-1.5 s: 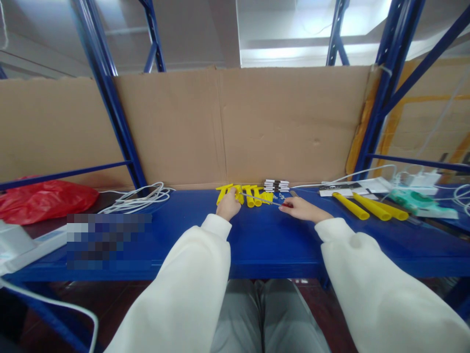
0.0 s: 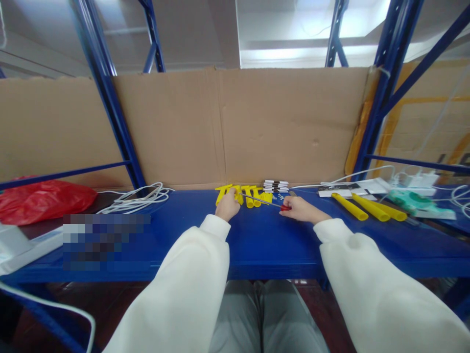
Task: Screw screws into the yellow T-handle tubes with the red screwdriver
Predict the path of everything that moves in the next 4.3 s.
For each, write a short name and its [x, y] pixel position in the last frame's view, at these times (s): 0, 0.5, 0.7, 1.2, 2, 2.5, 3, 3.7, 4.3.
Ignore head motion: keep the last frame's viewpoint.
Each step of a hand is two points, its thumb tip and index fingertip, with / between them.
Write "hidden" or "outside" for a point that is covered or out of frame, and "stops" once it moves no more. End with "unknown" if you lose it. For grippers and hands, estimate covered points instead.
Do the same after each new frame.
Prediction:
red-handled screwdriver: [275, 205] [274, 205] [274, 205] [274, 204] [274, 205] [274, 204] [275, 206] [274, 213] [272, 215]
right hand: [279, 212]/[283, 211] [278, 210]/[284, 208] [277, 208]/[282, 211] [277, 210]/[283, 209] [277, 207]/[283, 211] [276, 207]/[282, 212] [280, 214]/[286, 209] [279, 216]/[280, 216] [241, 193]/[241, 195]

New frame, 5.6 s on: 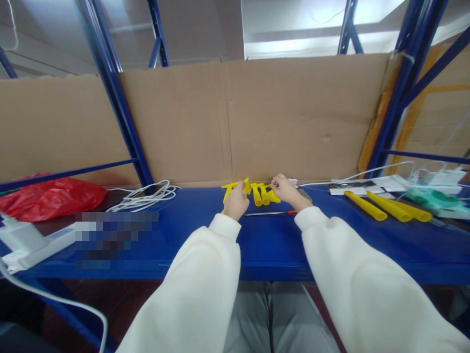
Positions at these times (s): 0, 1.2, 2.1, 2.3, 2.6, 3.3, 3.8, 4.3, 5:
yellow T-handle tube: [243, 192] [246, 193] [236, 202] [236, 203] [236, 203] [273, 198] [279, 205] [246, 180] [244, 198]
left hand: [242, 195]/[245, 187] [245, 195]/[250, 186] [252, 201]/[264, 202] [253, 201]/[264, 199] [253, 199]/[263, 196] [279, 186]/[281, 181] [284, 193]/[285, 189] [251, 176]/[247, 162] [257, 193]/[264, 181]
right hand: [273, 185]/[270, 188] [294, 196]/[290, 193] [266, 196]/[267, 196] [265, 195]/[267, 195] [265, 189]/[267, 192] [298, 175]/[291, 178] [296, 184]/[291, 184] [293, 203]/[290, 205] [284, 196]/[283, 200]

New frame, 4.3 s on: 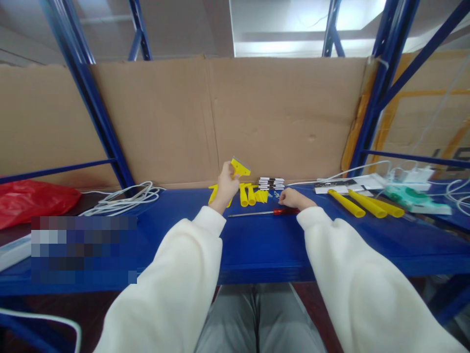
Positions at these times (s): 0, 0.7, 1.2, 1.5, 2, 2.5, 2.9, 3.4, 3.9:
yellow T-handle tube: [234, 180] [232, 199] [232, 200] [229, 202] [227, 201] [231, 201] [232, 202] [237, 200] [237, 201]
left hand: [238, 176]/[235, 163] [244, 194]/[251, 181] [245, 196]/[253, 184] [245, 198]/[256, 189] [245, 201]/[259, 198] [246, 198]/[259, 194] [246, 197]/[258, 192] stops
right hand: [281, 203]/[278, 205] [272, 196]/[271, 200] [277, 201]/[269, 203] [278, 197]/[269, 194] [256, 198]/[259, 204] [260, 194]/[262, 194] stops

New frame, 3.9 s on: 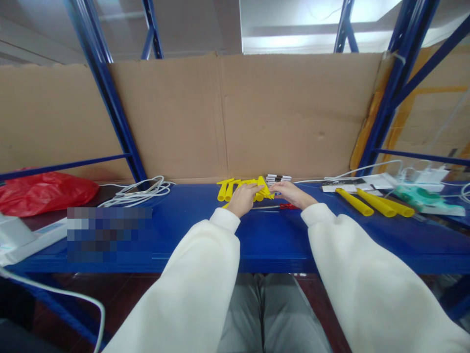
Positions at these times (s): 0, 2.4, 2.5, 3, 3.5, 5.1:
right hand: [267, 190]/[267, 191] [294, 190]/[300, 193] stops

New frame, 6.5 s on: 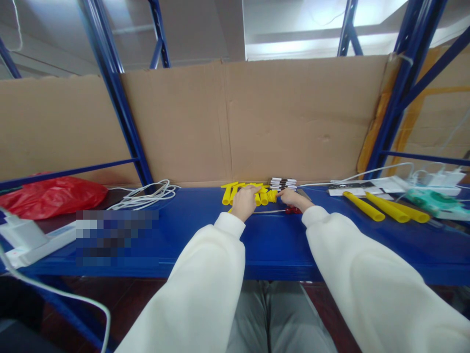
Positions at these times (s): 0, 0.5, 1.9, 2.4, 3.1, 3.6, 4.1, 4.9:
yellow T-handle tube: [246, 199] [247, 198] [272, 188] [268, 176] [227, 185] [219, 192] stops
left hand: [252, 195]/[261, 188] [253, 196]/[263, 190] [261, 199]/[273, 192] [250, 186]/[259, 175] [220, 198]/[221, 189] [217, 200]/[220, 198] [221, 202]/[224, 197] [222, 203]/[224, 189]
right hand: [278, 200]/[274, 200] [283, 200]/[277, 201] [298, 177]/[306, 178] [299, 167]/[304, 175] [294, 171]/[300, 178] [294, 172]/[299, 179] [305, 179]/[306, 180] [339, 201]/[344, 197]

